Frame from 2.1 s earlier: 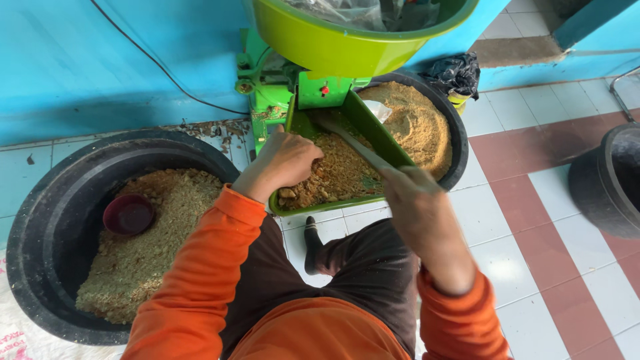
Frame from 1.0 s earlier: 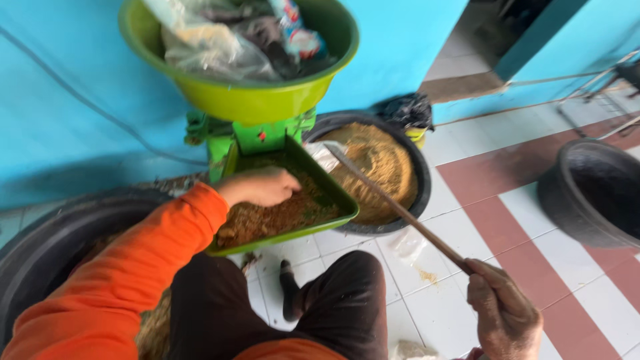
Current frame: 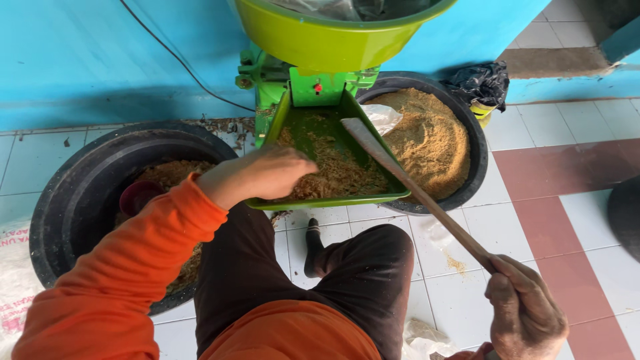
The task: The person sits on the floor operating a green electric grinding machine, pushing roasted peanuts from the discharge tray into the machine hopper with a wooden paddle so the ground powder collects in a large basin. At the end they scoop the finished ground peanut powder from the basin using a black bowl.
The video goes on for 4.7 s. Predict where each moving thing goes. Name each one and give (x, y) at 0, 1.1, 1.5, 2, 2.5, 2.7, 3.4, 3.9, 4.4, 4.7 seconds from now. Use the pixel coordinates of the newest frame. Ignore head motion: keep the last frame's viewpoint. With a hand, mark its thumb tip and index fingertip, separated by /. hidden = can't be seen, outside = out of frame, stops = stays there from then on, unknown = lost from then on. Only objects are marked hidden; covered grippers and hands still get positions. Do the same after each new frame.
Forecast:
wooden paddle: (428, 203) (411, 192) (408, 193) (413, 203) (425, 216) (429, 215) (342, 170) (336, 129) (367, 173) (324, 147)
left hand: (289, 177)/(298, 177) (305, 165)/(318, 159) (302, 159)/(313, 150) (300, 160)/(315, 148) (284, 154)/(304, 141) (276, 156)/(296, 144) (285, 171)/(295, 164) (296, 174)/(302, 164) (289, 142)/(296, 142) (285, 163)/(284, 163)
right hand: (495, 273)/(496, 263) (440, 243)/(449, 235) (426, 244)/(442, 240) (428, 262)/(454, 267) (439, 268)/(465, 277) (438, 266)/(467, 276) (373, 202)/(394, 196) (349, 165)/(359, 158) (405, 206)/(423, 201) (347, 193)/(361, 188)

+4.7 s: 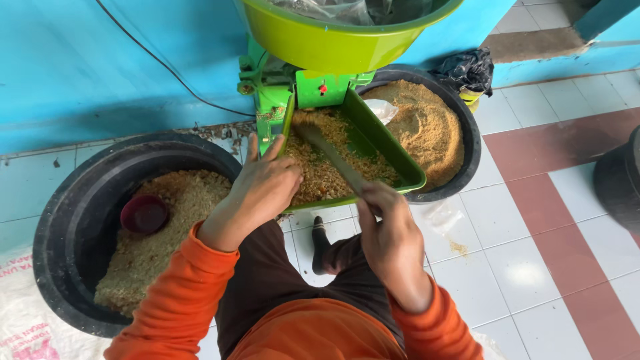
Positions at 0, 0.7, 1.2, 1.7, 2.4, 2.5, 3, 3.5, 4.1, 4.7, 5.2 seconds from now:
wooden paddle: (340, 165) (427, 181) (339, 170) (337, 146) (525, 193) (530, 191) (544, 209) (522, 221) (454, 177) (440, 169) (368, 141)
left hand: (296, 180)/(294, 180) (302, 147)/(298, 153) (290, 145)/(297, 141) (317, 186)/(319, 179) (362, 189)/(379, 193) (365, 178)/(380, 181) (360, 162)/(358, 162) (306, 197)/(313, 185) (304, 132)/(302, 129) (304, 134)/(297, 139) (313, 181)/(313, 184)
right hand: (365, 207)/(379, 202) (481, 222)/(503, 216) (360, 208)/(372, 200) (356, 176)/(363, 170) (631, 222)/outside outside outside (603, 232)/(622, 228) (530, 209)/(545, 203) (486, 186)/(498, 187) (389, 161)/(396, 156)

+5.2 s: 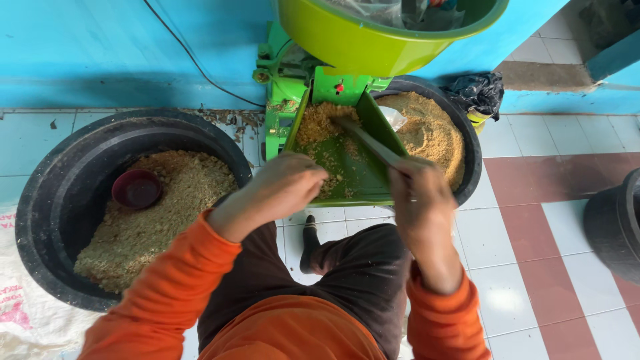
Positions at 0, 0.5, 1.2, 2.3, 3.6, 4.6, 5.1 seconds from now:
wooden paddle: (378, 148) (348, 174) (352, 139) (293, 87) (255, 79) (378, 136) (374, 157)
left hand: (315, 180)/(315, 183) (297, 155)/(308, 135) (315, 171)/(319, 163) (325, 109)/(318, 109) (291, 115)/(294, 120) (372, 148)/(360, 141) (339, 182)/(330, 180)
right hand: (396, 171)/(404, 167) (365, 203)/(372, 192) (365, 171)/(375, 167) (364, 173)/(341, 198) (353, 195)/(343, 177) (394, 150)/(405, 124) (404, 182)/(419, 180)

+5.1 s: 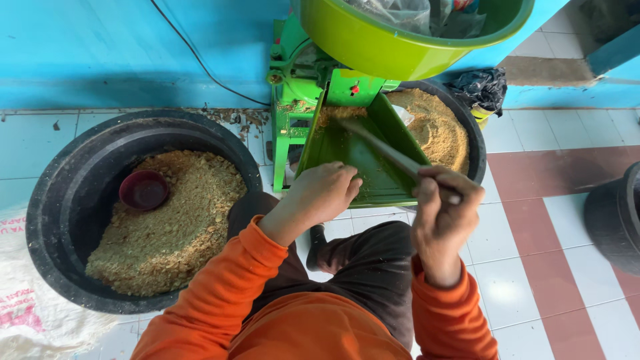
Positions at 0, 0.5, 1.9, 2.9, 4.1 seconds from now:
right hand: (426, 182)/(441, 180) (422, 191)/(436, 191) (423, 192)/(435, 187) (453, 193)/(466, 192) (403, 181)/(413, 178)

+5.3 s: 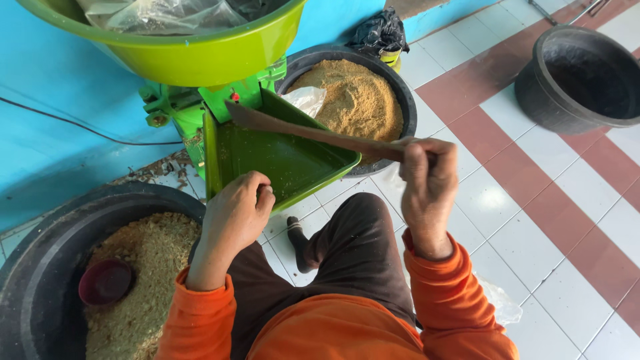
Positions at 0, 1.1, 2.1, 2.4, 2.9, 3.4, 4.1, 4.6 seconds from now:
wooden paddle: (322, 137) (340, 159) (343, 162) (344, 163) (368, 158) (326, 163) (278, 142) (278, 135)
left hand: (269, 189)/(264, 185) (269, 191)/(265, 192) (273, 189)/(266, 192) (274, 183)/(267, 181) (278, 186)/(271, 180) (281, 184)/(276, 185) stops
right hand: (412, 149)/(413, 150) (416, 167)/(421, 167) (417, 180)/(423, 179) (425, 178)/(430, 177) (443, 193)/(449, 189) (379, 186)/(385, 181) (302, 162)/(296, 149) (308, 154)/(302, 142)

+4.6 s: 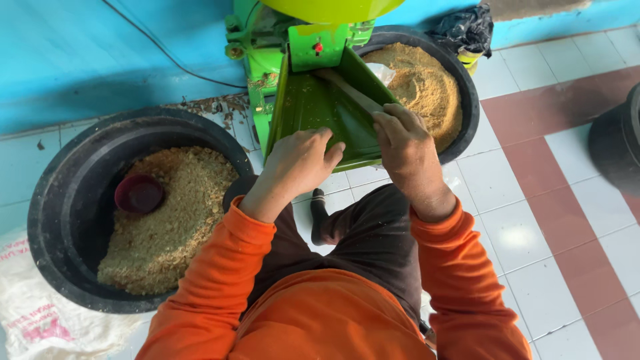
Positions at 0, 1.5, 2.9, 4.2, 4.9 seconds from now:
small dark maroon bowl: (139, 195) (139, 195) (117, 155) (99, 228) (125, 209)
left hand: (341, 146)/(326, 144) (253, 122)/(243, 115) (125, 214)/(117, 215) (114, 211)/(110, 213) (134, 208)/(130, 210)
right hand: (382, 127)/(382, 113) (390, 125)/(395, 107) (134, 167)/(102, 160) (105, 237)/(60, 240) (124, 209)/(95, 212)

